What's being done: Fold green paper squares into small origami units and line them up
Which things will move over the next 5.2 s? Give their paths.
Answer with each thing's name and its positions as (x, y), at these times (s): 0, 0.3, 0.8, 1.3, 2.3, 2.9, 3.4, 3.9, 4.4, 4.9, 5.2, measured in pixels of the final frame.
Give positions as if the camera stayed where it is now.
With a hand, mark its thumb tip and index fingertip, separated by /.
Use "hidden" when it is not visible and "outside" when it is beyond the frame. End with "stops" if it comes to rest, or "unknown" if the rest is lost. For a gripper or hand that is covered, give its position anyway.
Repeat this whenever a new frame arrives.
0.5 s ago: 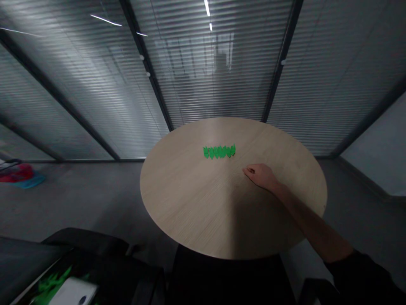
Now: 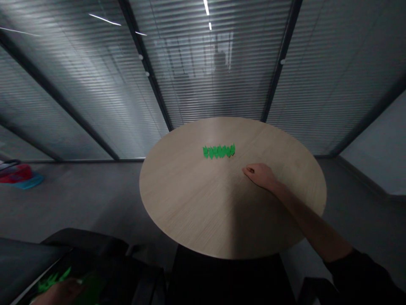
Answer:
green paper square: hidden hidden (191, 208) (223, 180) (227, 172) (228, 172) (228, 181) (229, 172) (229, 170) stops
right hand: (244, 169)/(251, 177) (244, 169)/(251, 177) (244, 169)/(251, 176) (241, 165)/(244, 176) (233, 170)/(235, 175) (236, 168)/(232, 168) (237, 168)/(228, 175) (231, 176)/(231, 175) (230, 175)/(232, 167) (232, 172)/(236, 176) (231, 173)/(235, 176)

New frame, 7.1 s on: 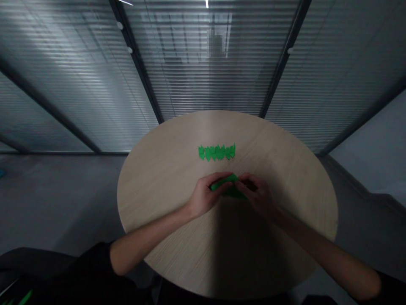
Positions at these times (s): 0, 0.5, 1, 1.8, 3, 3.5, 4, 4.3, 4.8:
green paper square: (231, 186) (233, 190) (233, 191) (233, 192) stops

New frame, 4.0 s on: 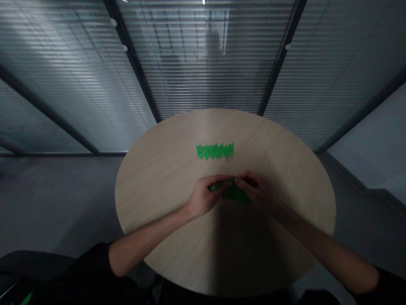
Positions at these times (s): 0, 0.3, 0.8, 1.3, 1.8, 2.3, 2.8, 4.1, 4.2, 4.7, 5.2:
left hand: (233, 185)/(236, 180) (233, 186)/(236, 180) (232, 186)/(237, 179) (232, 185)/(237, 180) (232, 185)/(236, 179) (233, 186)/(237, 180) (232, 186)/(236, 181) (235, 214)/(227, 210) (236, 211)/(227, 209) (237, 218)/(228, 213) (236, 219)/(226, 214)
right hand: (235, 180)/(235, 184) (235, 180)/(236, 184) (235, 180)/(236, 185) (234, 180)/(236, 185) (234, 180)/(234, 185) (234, 180)/(235, 184) (235, 181)/(235, 185) (237, 182)/(243, 187) (238, 182)/(243, 188) stops

